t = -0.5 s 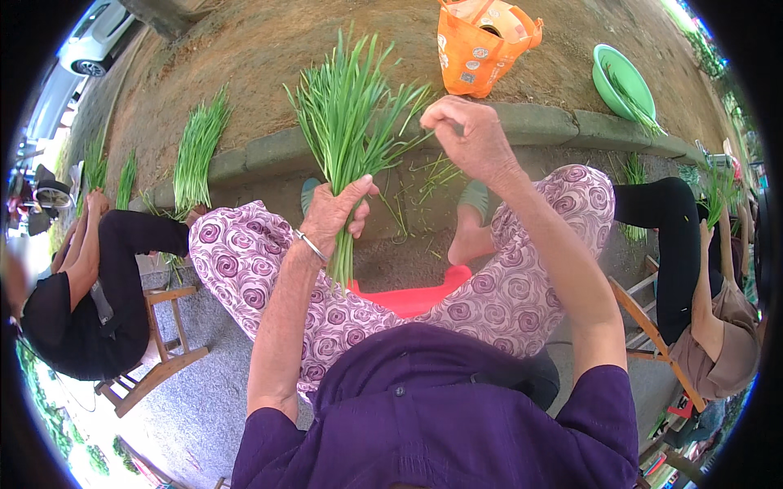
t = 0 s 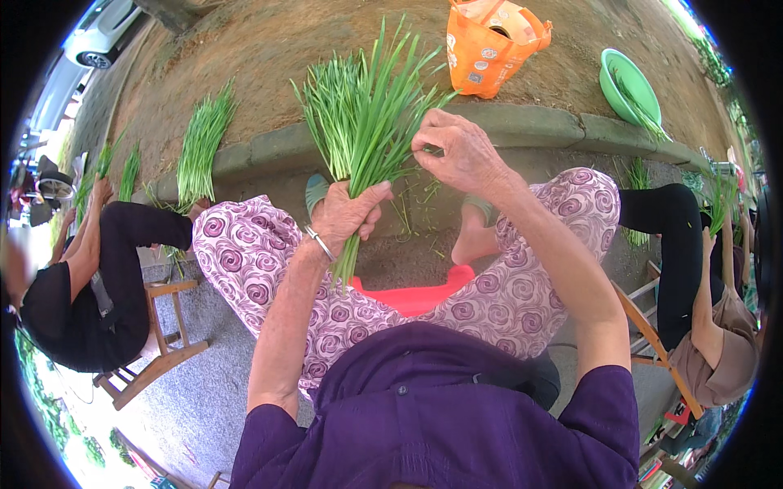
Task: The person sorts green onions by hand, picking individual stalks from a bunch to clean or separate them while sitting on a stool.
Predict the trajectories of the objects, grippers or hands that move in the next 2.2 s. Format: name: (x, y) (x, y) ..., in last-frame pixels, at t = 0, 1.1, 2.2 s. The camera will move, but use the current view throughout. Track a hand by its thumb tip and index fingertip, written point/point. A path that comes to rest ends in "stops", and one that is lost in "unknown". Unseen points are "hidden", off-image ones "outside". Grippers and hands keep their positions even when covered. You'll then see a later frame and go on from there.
right hand: (423, 152)/(422, 141) (456, 168)/(464, 172) (460, 150)/(465, 149)

